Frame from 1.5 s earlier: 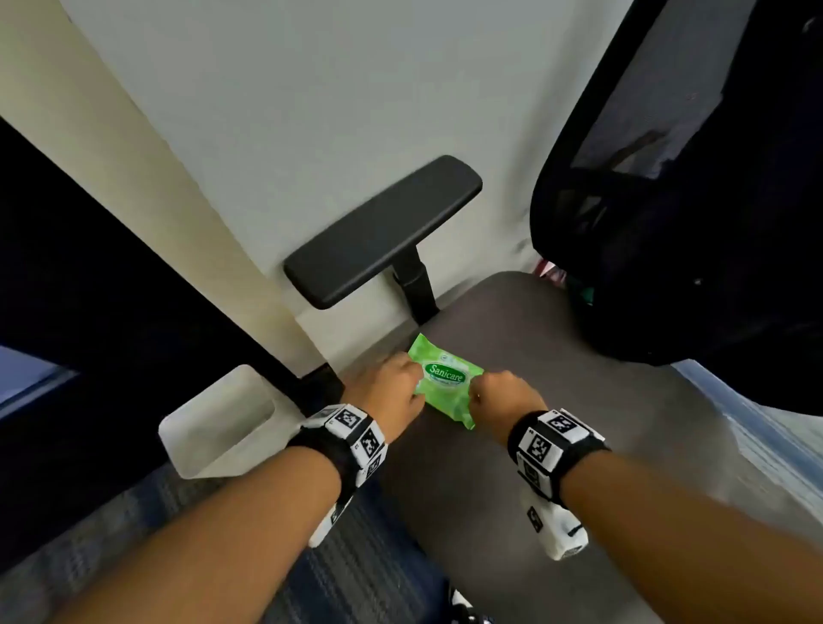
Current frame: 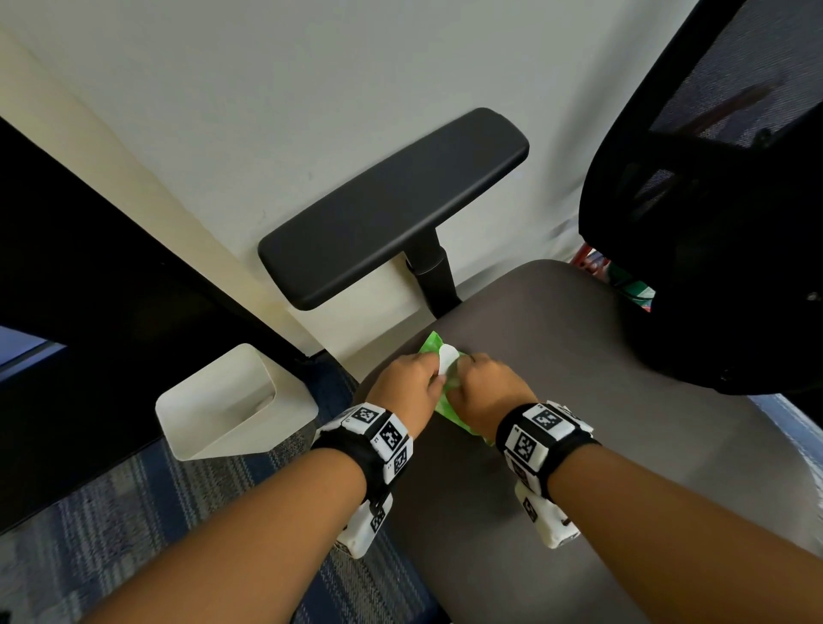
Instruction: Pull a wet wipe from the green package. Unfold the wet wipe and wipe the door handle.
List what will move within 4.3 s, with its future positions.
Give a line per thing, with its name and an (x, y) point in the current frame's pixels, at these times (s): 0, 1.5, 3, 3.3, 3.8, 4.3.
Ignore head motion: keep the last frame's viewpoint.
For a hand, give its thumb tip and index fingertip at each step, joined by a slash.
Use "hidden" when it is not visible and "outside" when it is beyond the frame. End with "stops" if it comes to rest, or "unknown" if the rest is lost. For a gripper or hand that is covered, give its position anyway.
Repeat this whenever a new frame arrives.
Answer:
green wet wipe package: (447, 383) (463, 385) (350, 475) (350, 475) (350, 475) hidden
white wet wipe: hidden (481, 371) outside hidden hidden hidden
left hand: (442, 373)/(432, 379) (482, 407)/(474, 392) outside unknown
right hand: (451, 379)/(460, 375) (489, 361)/(491, 365) outside/(12, 432) unknown

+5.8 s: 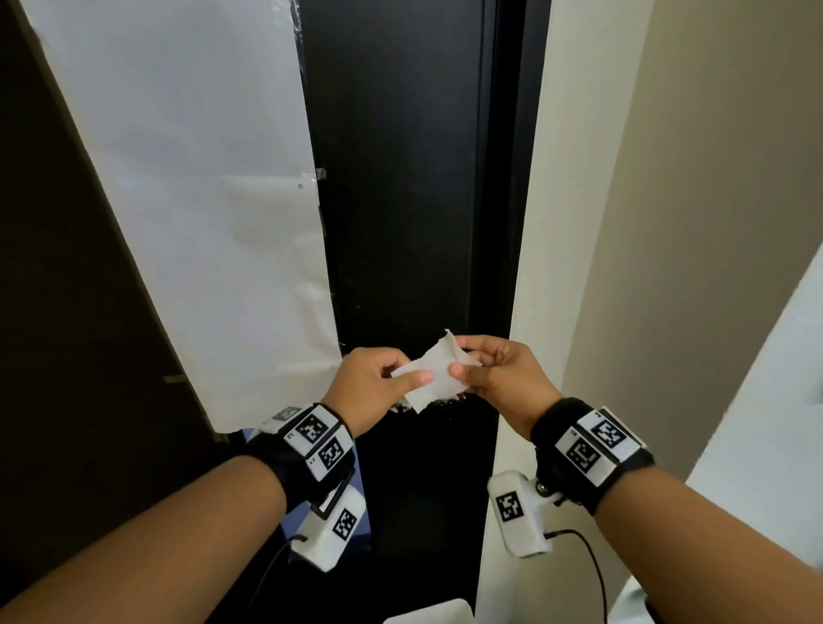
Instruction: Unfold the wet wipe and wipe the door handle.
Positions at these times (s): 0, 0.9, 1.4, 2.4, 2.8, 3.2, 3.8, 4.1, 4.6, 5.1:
white wet wipe: (436, 373) (451, 361) (459, 338) (415, 384) (411, 383) (410, 392) (440, 404) (431, 408) (407, 412) (382, 420)
left hand: (429, 374)/(415, 386) (463, 337)/(452, 342) (446, 332)/(454, 326) (396, 357)/(415, 308) (383, 362)/(388, 295) stops
right hand: (453, 369)/(447, 347) (430, 402)/(457, 349) (482, 351)/(471, 331) (447, 403)/(440, 379) (437, 400)/(435, 386) (439, 411)/(426, 381) (423, 428)/(413, 393) (409, 434)/(402, 396) (388, 447)/(383, 408) (374, 435)/(366, 398)

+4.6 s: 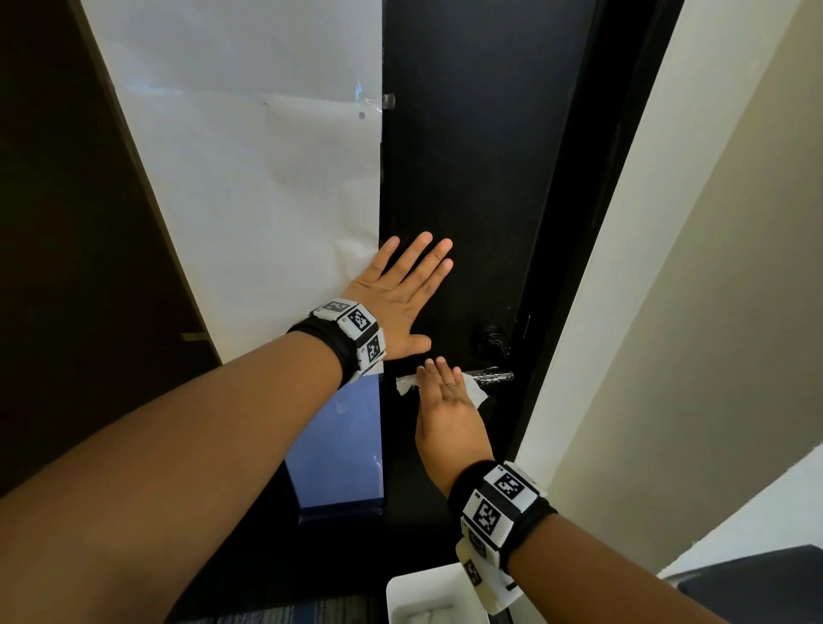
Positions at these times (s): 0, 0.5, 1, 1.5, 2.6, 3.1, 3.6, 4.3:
white wet wipe: (450, 387) (427, 396) (425, 443) (449, 447) (491, 357) (475, 379) (445, 382) (441, 382)
right hand: (429, 424)/(424, 382) (418, 412)/(409, 370) (448, 415)/(425, 411) (477, 413)/(457, 415) (500, 380)/(494, 349) (459, 410)/(459, 372) (435, 415)/(433, 375) (450, 421)/(425, 398)

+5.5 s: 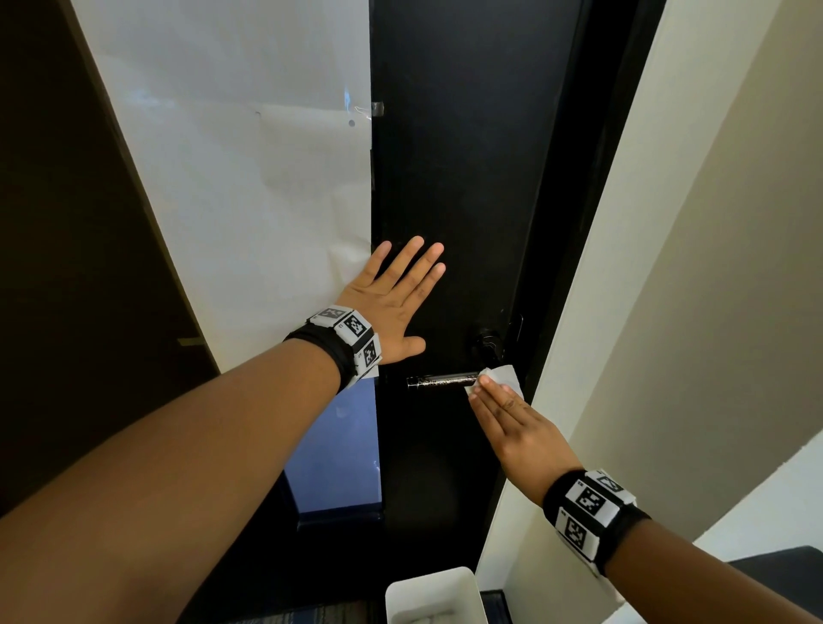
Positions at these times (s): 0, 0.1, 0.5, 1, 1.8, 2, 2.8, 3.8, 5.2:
white wet wipe: (498, 381) (506, 382) (508, 409) (506, 428) (488, 374) (475, 380) (498, 325) hidden (402, 392)
left hand: (428, 337)/(437, 259) (428, 337)/(437, 259) (427, 338)/(436, 260) (440, 344)/(447, 268) (463, 361)/(471, 370) (456, 342)/(471, 362) (449, 346)/(447, 303) (404, 341)/(421, 294) (406, 342)/(422, 293)
right hand: (501, 427)/(477, 394) (512, 429)/(488, 392) (526, 443)/(505, 405) (531, 412)/(506, 401) (521, 365)/(495, 348) (505, 384)/(481, 370) (517, 320)/(506, 313) (461, 375)/(451, 376) (439, 420)/(429, 414)

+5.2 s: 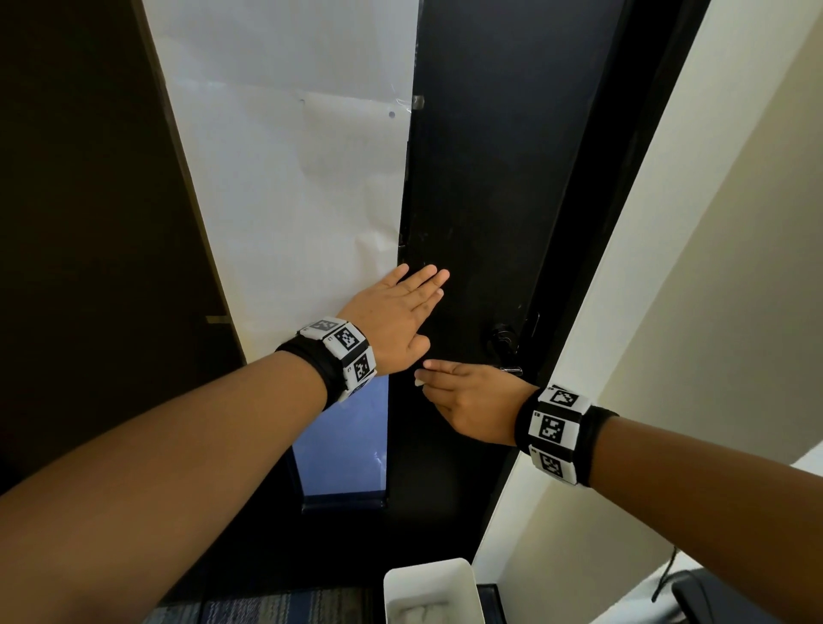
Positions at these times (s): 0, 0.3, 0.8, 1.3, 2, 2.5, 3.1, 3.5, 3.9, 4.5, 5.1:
white wet wipe: (419, 380) (445, 379) (522, 373) (523, 358) (516, 389) (497, 392) (488, 374) (525, 330) (502, 352) (478, 379) (450, 374)
left hand: (427, 331)/(444, 284) (428, 333)/(445, 285) (428, 332)/(445, 285) (435, 332)/(447, 285) (434, 335)/(445, 288) (479, 357)/(483, 342) (476, 352)/(483, 371) (459, 341)/(462, 304) (432, 342)/(444, 293) (436, 341)/(447, 293) (436, 332)/(444, 295)
right hand: (455, 408)/(444, 402) (481, 402)/(467, 395) (545, 399)/(528, 381) (525, 356)/(515, 346) (529, 387)/(515, 375) (517, 380)/(495, 378) (479, 387)/(483, 357) (534, 334)/(519, 319) (514, 368)/(498, 347) (486, 406)/(480, 367) (471, 404)/(462, 366)

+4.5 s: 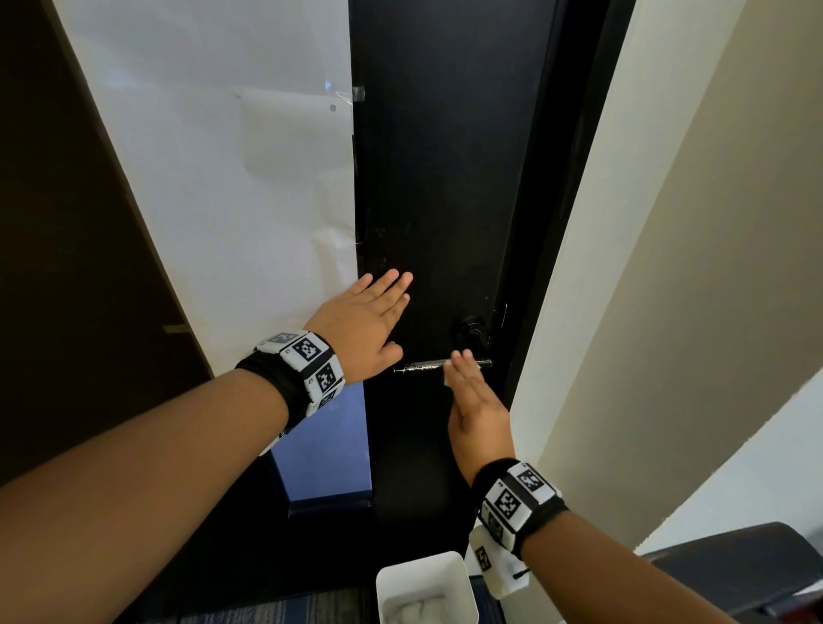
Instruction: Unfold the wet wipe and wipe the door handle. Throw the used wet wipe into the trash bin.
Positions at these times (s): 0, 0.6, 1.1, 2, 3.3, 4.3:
white wet wipe: (447, 373) (416, 370) (474, 374) (397, 374) (378, 394) (432, 553)
left hand: (401, 337)/(411, 288) (399, 328)/(408, 290) (400, 328)/(408, 291) (398, 329)/(405, 292) (366, 351)/(370, 326) (397, 549)/(393, 551)
right hand: (458, 400)/(449, 361) (439, 398)/(427, 361) (477, 375)/(482, 363) (409, 374)/(407, 360) (398, 407)/(383, 404) (445, 558)/(430, 541)

